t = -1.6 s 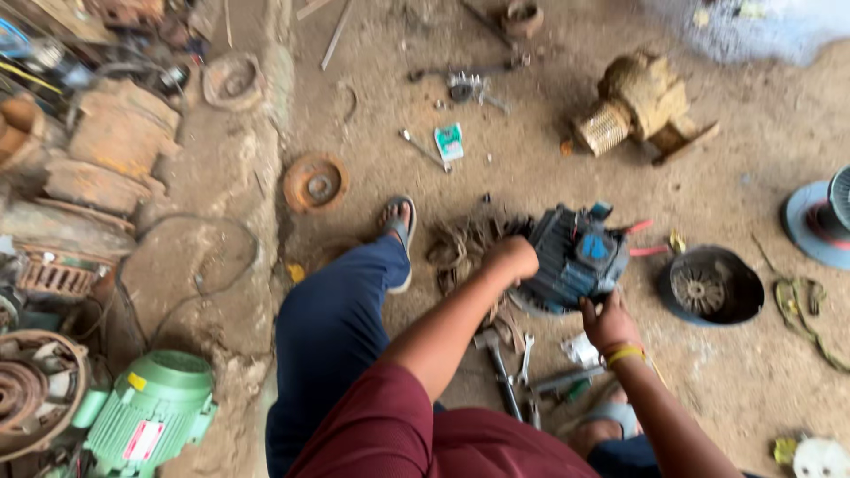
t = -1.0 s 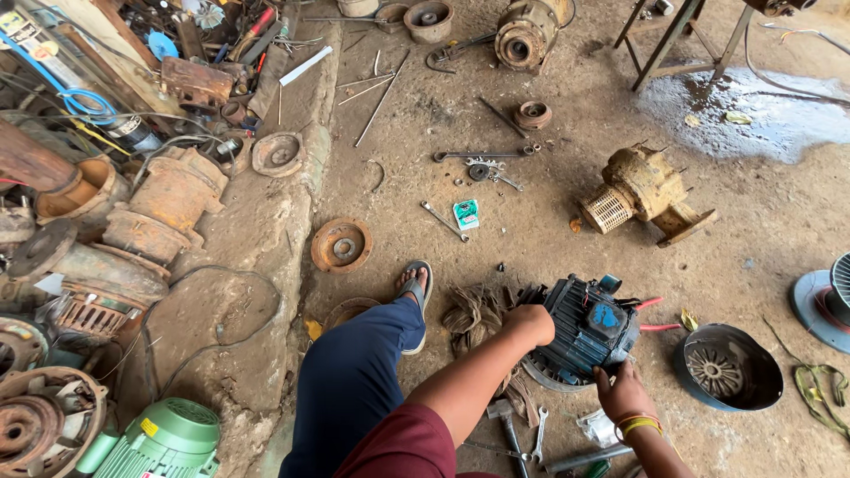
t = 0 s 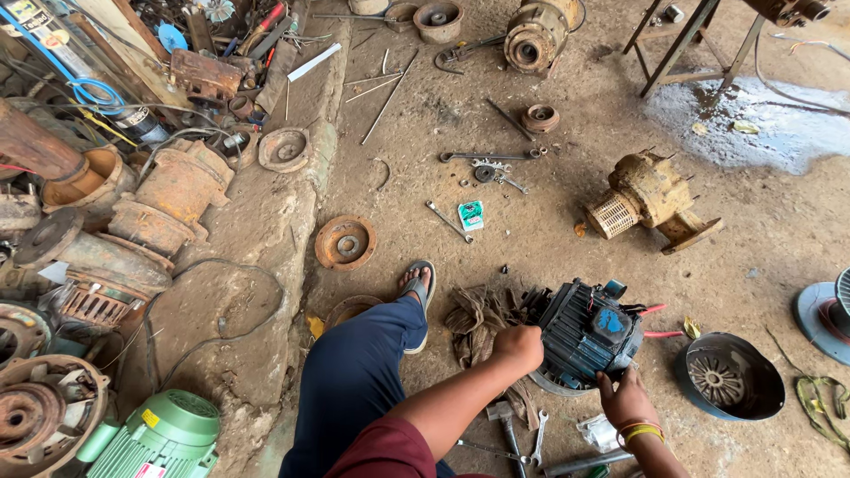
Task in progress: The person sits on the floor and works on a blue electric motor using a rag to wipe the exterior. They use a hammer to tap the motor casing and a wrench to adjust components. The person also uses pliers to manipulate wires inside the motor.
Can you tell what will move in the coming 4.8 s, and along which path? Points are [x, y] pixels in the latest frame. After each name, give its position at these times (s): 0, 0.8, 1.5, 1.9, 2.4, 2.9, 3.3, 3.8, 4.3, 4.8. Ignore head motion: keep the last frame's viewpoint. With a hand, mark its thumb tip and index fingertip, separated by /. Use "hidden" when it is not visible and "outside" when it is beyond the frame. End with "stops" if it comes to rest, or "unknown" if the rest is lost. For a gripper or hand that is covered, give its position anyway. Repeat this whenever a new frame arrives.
small steel open-ended wrench: hidden [522, 352] [524, 348] [513, 356] [535, 339] [538, 343] [541, 346] [533, 343] [527, 341] [521, 325]
left hand: [537, 340]/[533, 342] [520, 360]/[520, 363] [522, 345]/[518, 354] [507, 362]/[503, 358] [533, 340]/[526, 341] [532, 341]/[529, 341] [531, 347]/[530, 348] [533, 345]/[530, 343] [533, 342]/[524, 345] [535, 324]/[521, 319]
right hand: [597, 369]/[615, 373] [595, 381]/[615, 377] [594, 372]/[623, 363] [597, 377]/[628, 368] [601, 381]/[634, 371] [603, 378]/[636, 369] [602, 381]/[636, 370] [600, 379]/[634, 368] [592, 367]/[626, 358] [583, 352]/[615, 343]

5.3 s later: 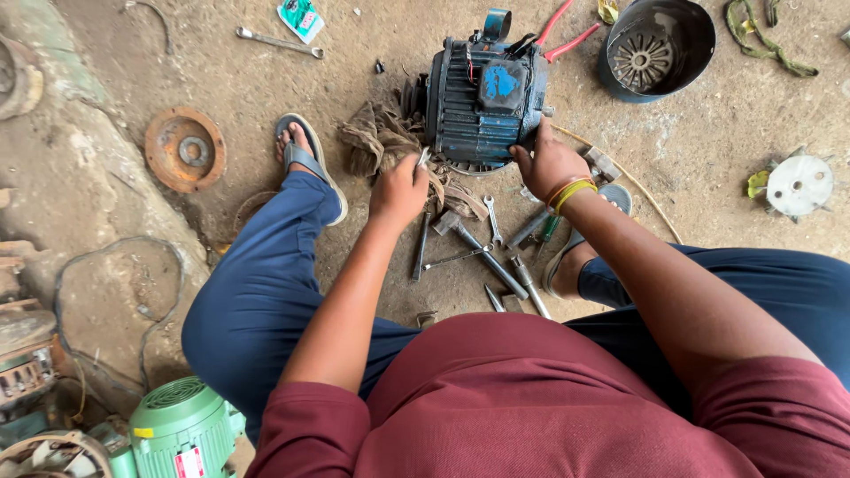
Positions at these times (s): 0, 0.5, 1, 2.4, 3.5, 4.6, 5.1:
small steel open-ended wrench: [421, 161] [432, 141] hidden hidden hidden [417, 144] [410, 144]
left hand: [421, 168]/[419, 162] [423, 149]/[421, 154] [440, 139]/[434, 133] [440, 132]/[433, 131] [438, 142]/[434, 139] [424, 145]/[413, 141] [387, 147]/[383, 152]
right hand: [515, 149]/[548, 113] [519, 149]/[555, 113] [519, 143]/[540, 124] [513, 124]/[539, 98] [517, 137]/[534, 120] [498, 134]/[527, 100] [495, 131]/[523, 103]

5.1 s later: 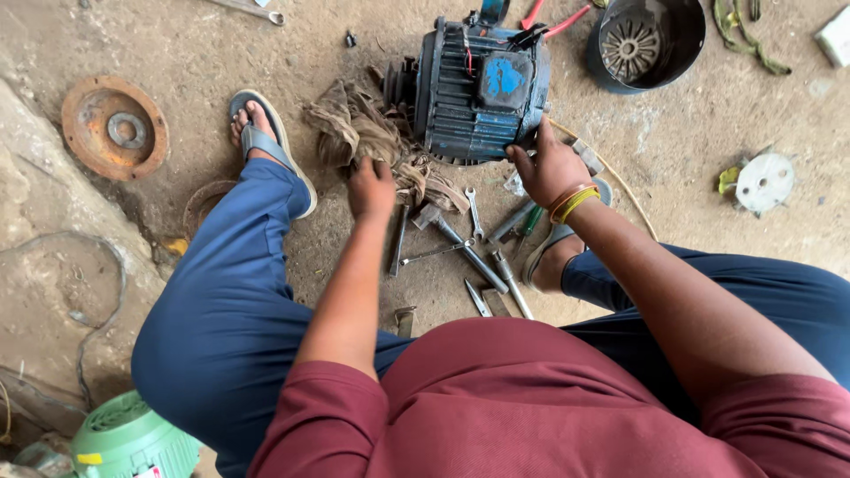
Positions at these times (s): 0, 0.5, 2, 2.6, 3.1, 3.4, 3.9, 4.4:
small steel open-ended wrench: [410, 152] [399, 148] [371, 173] [432, 181] [437, 157] hidden hidden hidden
left hand: [385, 156]/[379, 159] [398, 163]/[392, 153] [370, 154]/[373, 145] [440, 186]/[433, 171] [429, 162]/[430, 163] [425, 148]/[430, 163] [432, 148]/[435, 161] [435, 155]/[430, 148]
right hand: [512, 149]/[541, 118] [506, 141]/[526, 122] [522, 158]/[555, 119] [534, 171]/[569, 129] [533, 168]/[568, 128] [532, 166]/[567, 125] [529, 165]/[565, 123] [530, 169]/[564, 130]

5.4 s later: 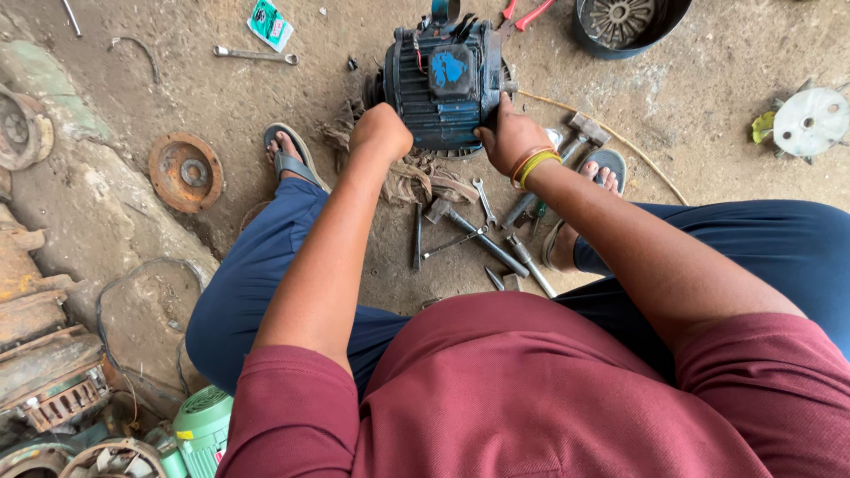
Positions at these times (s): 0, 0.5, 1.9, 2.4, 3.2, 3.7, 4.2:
small steel open-ended wrench: hidden hidden hidden hidden [374, 155] [376, 152] [374, 179]
left hand: [397, 139]/[392, 134] [401, 139]/[397, 136] [406, 120]/[409, 128] [400, 142]/[394, 139] [379, 156]/[374, 149] [381, 156]/[374, 150] [384, 178]/[376, 174]
right hand: [480, 133]/[510, 93] [480, 132]/[504, 98] [478, 110]/[504, 73] [473, 124]/[493, 105] [464, 134]/[491, 110] [463, 133]/[490, 113] [458, 146]/[474, 136]

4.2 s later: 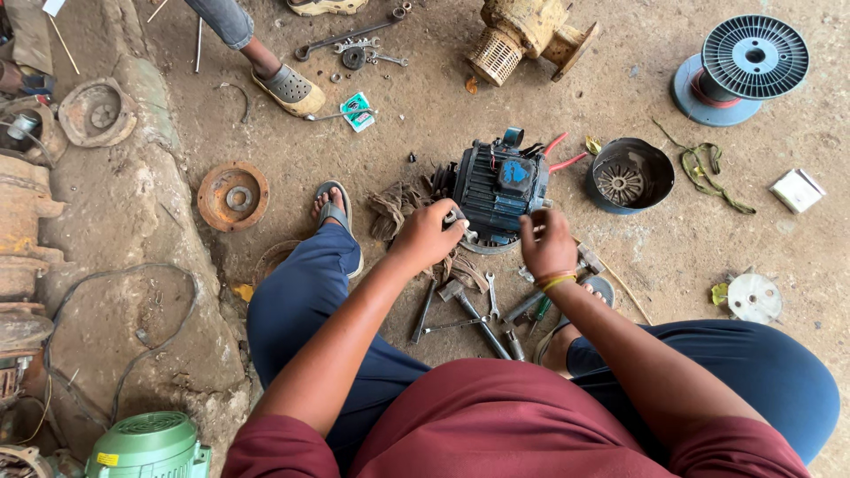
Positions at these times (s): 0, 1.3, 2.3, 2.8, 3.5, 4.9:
small steel open-ended wrench: [456, 222] [483, 66] [463, 104] [464, 103] [464, 100] hidden
left hand: [465, 223]/[457, 220] [450, 180]/[442, 137] [443, 155]/[445, 123] [447, 159]/[446, 125] [449, 159]/[447, 123] [448, 169]/[444, 130]
right hand: [521, 219]/[532, 218] [474, 70]/[483, 35] [461, 89]/[458, 84] [461, 85]/[461, 84] [459, 79]/[460, 86] [446, 116]/[438, 107]

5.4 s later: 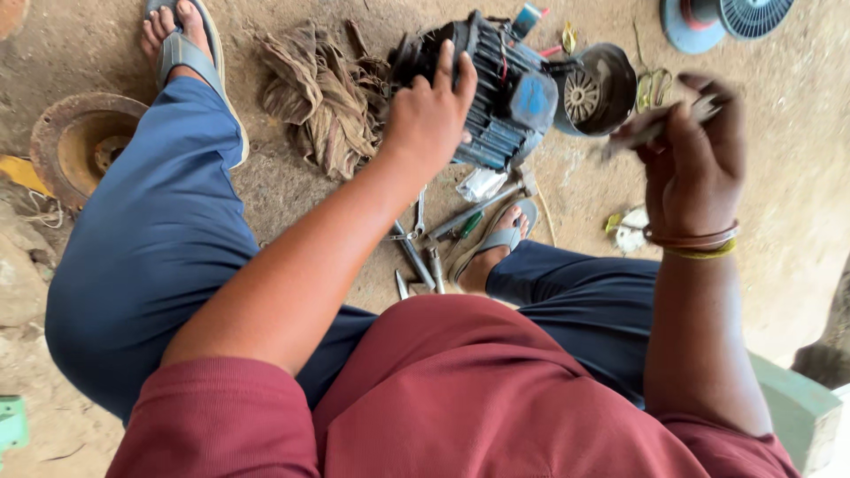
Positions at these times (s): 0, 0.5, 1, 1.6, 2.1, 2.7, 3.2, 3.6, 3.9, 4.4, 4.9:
small steel open-ended wrench: [660, 127] [633, 207] [644, 207] [628, 239] [662, 285] [550, 294] [484, 222] [492, 211] stops
left hand: [469, 138]/[463, 51] [461, 161]/[461, 95] [471, 201]/[457, 150] [480, 206]/[454, 161] [476, 210]/[453, 173] [449, 272]/[433, 231] [437, 165]/[424, 87] [459, 159]/[432, 76] [462, 157]/[456, 74] stops
right hand: [679, 112]/[679, 86] [640, 190]/[628, 188] [636, 208]/[634, 202] [656, 232]/[647, 229] [647, 295]/[637, 288] [544, 302]/[539, 293] [478, 221]/[471, 209] [490, 212]/[478, 202] [492, 208]/[481, 195] [492, 213]/[483, 199] [485, 211]/[483, 199]

